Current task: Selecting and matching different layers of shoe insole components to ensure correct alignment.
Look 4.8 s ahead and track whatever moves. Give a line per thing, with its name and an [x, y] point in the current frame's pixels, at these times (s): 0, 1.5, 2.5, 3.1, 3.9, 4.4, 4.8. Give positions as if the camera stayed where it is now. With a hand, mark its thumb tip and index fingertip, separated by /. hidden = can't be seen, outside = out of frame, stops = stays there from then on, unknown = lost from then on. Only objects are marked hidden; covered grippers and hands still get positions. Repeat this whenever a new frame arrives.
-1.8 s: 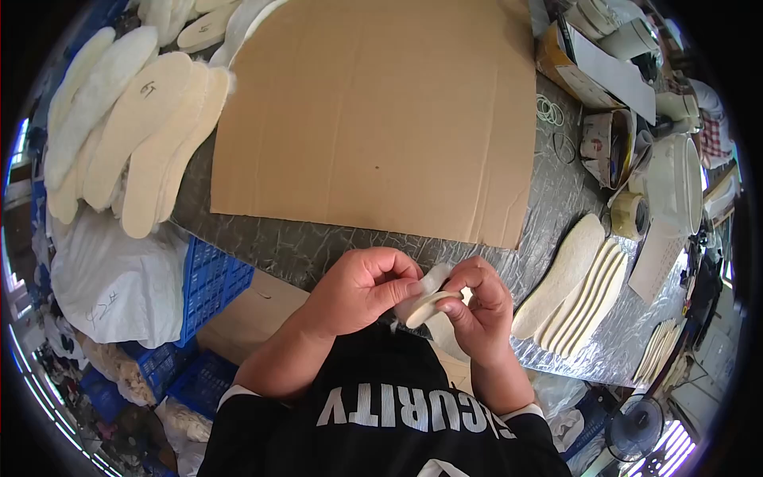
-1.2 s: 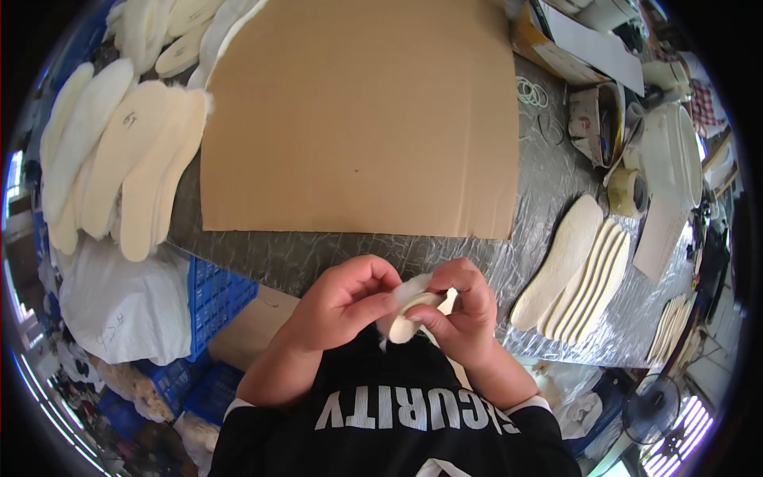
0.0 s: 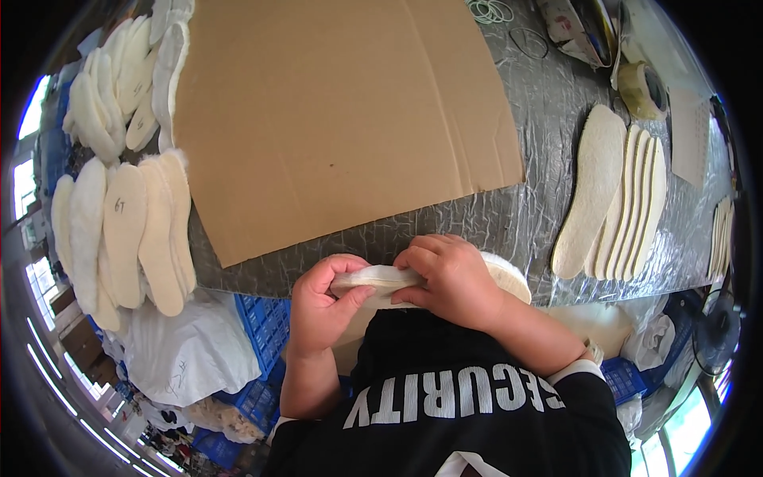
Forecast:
assembled fleece and felt insole: [427, 283] [465, 335] [480, 354] [475, 353] [465, 331] [463, 316] [459, 314]
left hand: [370, 290]/[362, 270] [409, 323]/[398, 282] [431, 331]/[420, 328] [432, 332]/[424, 339] [417, 313]/[414, 316] [431, 320]/[433, 305] [420, 313]/[425, 300]
right hand: [400, 299]/[403, 269] [400, 283]/[386, 300] [396, 332]/[398, 335] [395, 332]/[402, 341] [453, 336]/[458, 309] [453, 343]/[458, 315] [468, 325]/[478, 300]

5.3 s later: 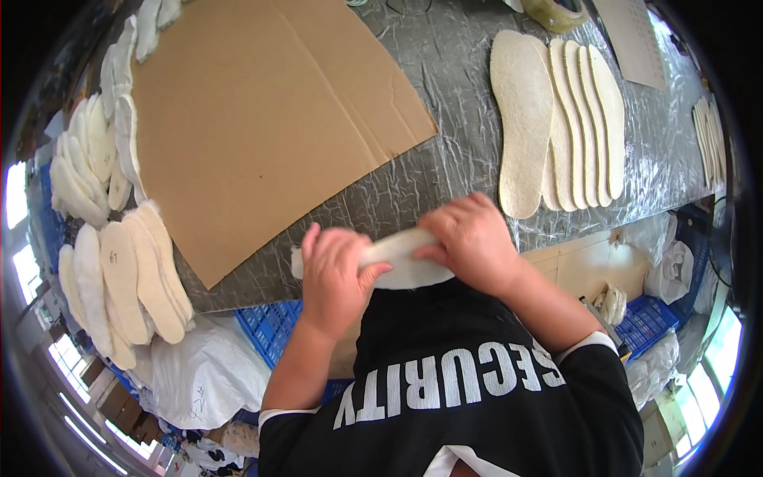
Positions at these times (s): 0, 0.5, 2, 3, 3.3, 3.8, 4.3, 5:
assembled fleece and felt insole: [396, 259] [379, 242] [73, 299] stops
white fleece insole layer: [128, 143] [128, 143] [128, 143] [251, 139] [353, 180] [407, 218] [397, 202] [366, 220]
white fleece insole layer: [124, 57] [124, 57] [124, 57] [170, 108] [246, 138] [230, 122] [226, 116] [226, 116]
cream felt insole marked 6T: [523, 122] [523, 122] [523, 122] [523, 122] [523, 122] [523, 122] [523, 122] [508, 116]
left hand: [392, 272]/[364, 242] [396, 283]/[376, 214] [98, 227]/[91, 224] [255, 166]/[256, 160] [354, 249]/[352, 239] [275, 140]/[270, 111] [271, 152]/[283, 123] [282, 261]/[285, 247]
right hand: [426, 258]/[428, 226] [409, 287]/[394, 215] [510, 143]/[517, 132] [410, 176]/[412, 159] [376, 175]/[386, 151] [430, 206]/[423, 187] [437, 218]/[410, 176] [505, 206]/[515, 202]

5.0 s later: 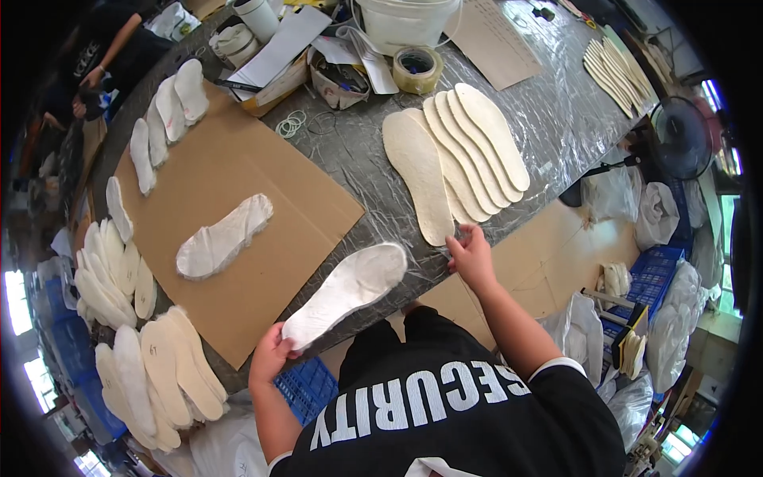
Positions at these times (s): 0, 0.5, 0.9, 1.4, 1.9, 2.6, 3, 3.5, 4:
white fleece insole layer: [346, 292] [332, 293] [332, 293] [332, 293] [332, 293] [332, 293] [380, 260] [381, 287] [376, 289]
cream felt insole marked 6T: [421, 175] [413, 176] [342, 182] [360, 295] [326, 325] [340, 288] [358, 280] stops
left hand: [290, 338]/[290, 329] [412, 267]/[388, 222] [302, 236]/[308, 197] [274, 351]/[254, 315] [306, 371]/[276, 328] [304, 331]/[306, 301] [315, 320]/[321, 289] [314, 316]/[321, 286] [309, 317]/[317, 285]
right hand: [443, 242]/[452, 237] [428, 225]/[433, 228] [457, 202]/[463, 186] [412, 253]/[392, 251] [359, 284]/[339, 271] [400, 279]/[390, 256] [401, 283]/[393, 266] [397, 282]/[391, 265] [393, 282]/[389, 266]

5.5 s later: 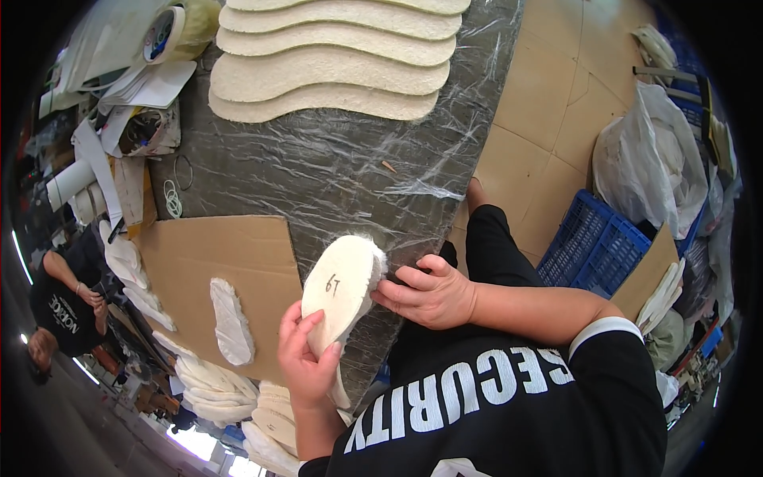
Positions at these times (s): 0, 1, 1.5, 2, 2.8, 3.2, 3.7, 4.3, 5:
white fleece insole layer: [368, 298] [378, 272] [394, 264] [419, 265] [409, 272] [434, 267] [450, 276] [394, 266] [366, 270]
cream felt insole marked 6T: [335, 297] [338, 292] [345, 292] [352, 288] [346, 278] [357, 274] [363, 273] [347, 267] [337, 269]
left hand: [338, 345]/[319, 313] [349, 336]/[323, 306] [356, 335]/[326, 306] [364, 336]/[332, 303] [353, 323]/[320, 288] [369, 322]/[321, 279] [373, 321]/[323, 270] [358, 315]/[307, 264] [349, 309]/[299, 264]
right hand: [397, 305]/[381, 294] [400, 305]/[384, 295] [410, 307]/[397, 297] [402, 351]/[387, 346] [398, 337]/[372, 325] [408, 335]/[382, 329] [413, 334]/[388, 326] [391, 333]/[370, 322] [380, 263]/[368, 233]

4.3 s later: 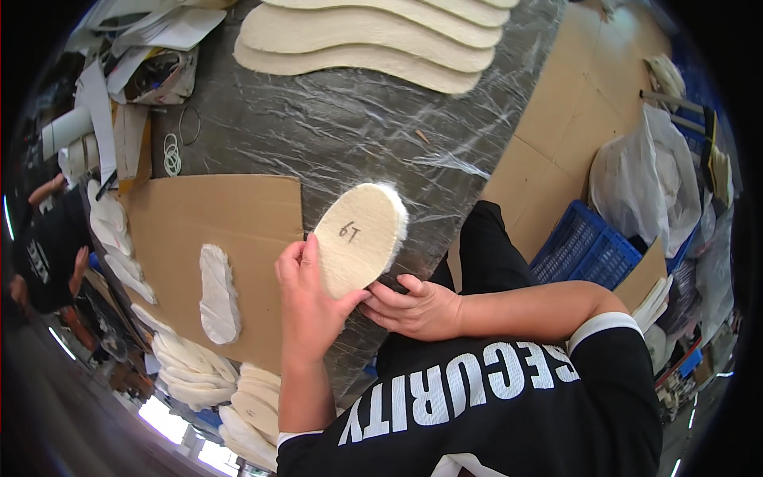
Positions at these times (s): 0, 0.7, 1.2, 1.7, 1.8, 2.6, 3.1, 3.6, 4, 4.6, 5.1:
white fleece insole layer: [391, 253] [387, 264] [362, 288] [365, 276] [359, 265] [403, 275] [408, 278] [399, 277] [436, 238] [396, 315] [422, 244]
cream felt insole marked 6T: [353, 243] [347, 243] [334, 242] [329, 256] [315, 253] [380, 234] [377, 230] [372, 228] [379, 286] [345, 323] [365, 272]
left hand: [358, 297]/[313, 236] [349, 289]/[303, 235] [348, 285]/[312, 242] [317, 269]/[316, 244] [301, 261]/[317, 243] [385, 270]/[357, 237] [383, 269]/[358, 239] [364, 265]/[348, 236] [357, 320]/[335, 287] [357, 321]/[320, 304] [367, 319]/[325, 275]
right hand: [389, 319]/[369, 305] [395, 240]/[393, 203] [361, 267]/[375, 244] [368, 297]/[372, 261] [367, 323]/[377, 271] [402, 337]/[375, 317] [425, 228]/[432, 217] [424, 224]/[426, 226] [448, 266]/[423, 236] [428, 337]/[406, 319] [427, 204]/[392, 200]

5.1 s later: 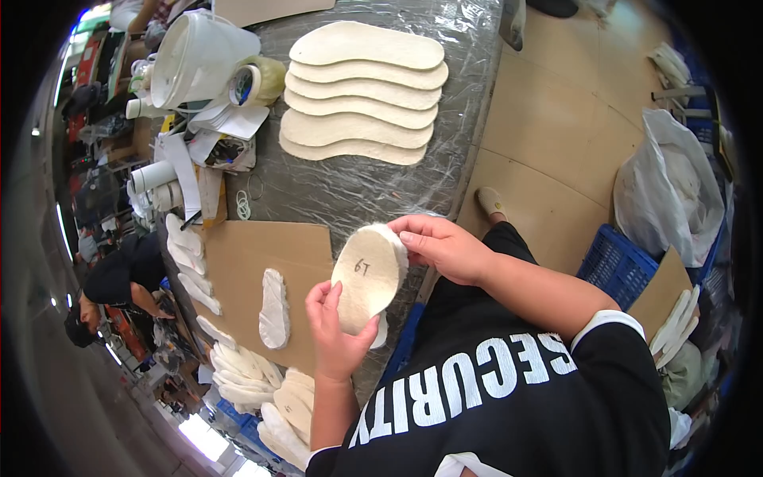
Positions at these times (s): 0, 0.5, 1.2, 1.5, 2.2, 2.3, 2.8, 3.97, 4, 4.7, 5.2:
white fleece insole layer: [397, 265] [397, 282] [398, 285] [399, 286] [406, 285] [405, 285] [407, 267] [411, 278] [414, 282] [407, 282] [351, 261]
cream felt insole marked 6T: [364, 284] [369, 257] [375, 247] [376, 249] [380, 242] [381, 241] [381, 234] [381, 257] [380, 262] [355, 270] [360, 296]
left hand: [373, 321]/[340, 285] [373, 298]/[346, 263] [370, 289]/[361, 255] [377, 289]/[362, 257] [383, 279]/[367, 251] [379, 277]/[366, 247] [380, 256]/[355, 229] [351, 236]/[364, 226] [360, 248]/[371, 238] [339, 260]/[351, 252] [357, 287]/[366, 277]
right hand: [396, 239]/[379, 238] [403, 242]/[383, 217] [397, 249]/[405, 255] [400, 247]/[406, 254] [397, 255]/[406, 251] [400, 254]/[409, 251] [400, 269]/[399, 237] [394, 300]/[397, 291] [394, 307]/[396, 305] [406, 320]/[407, 289] [385, 332]/[343, 316]

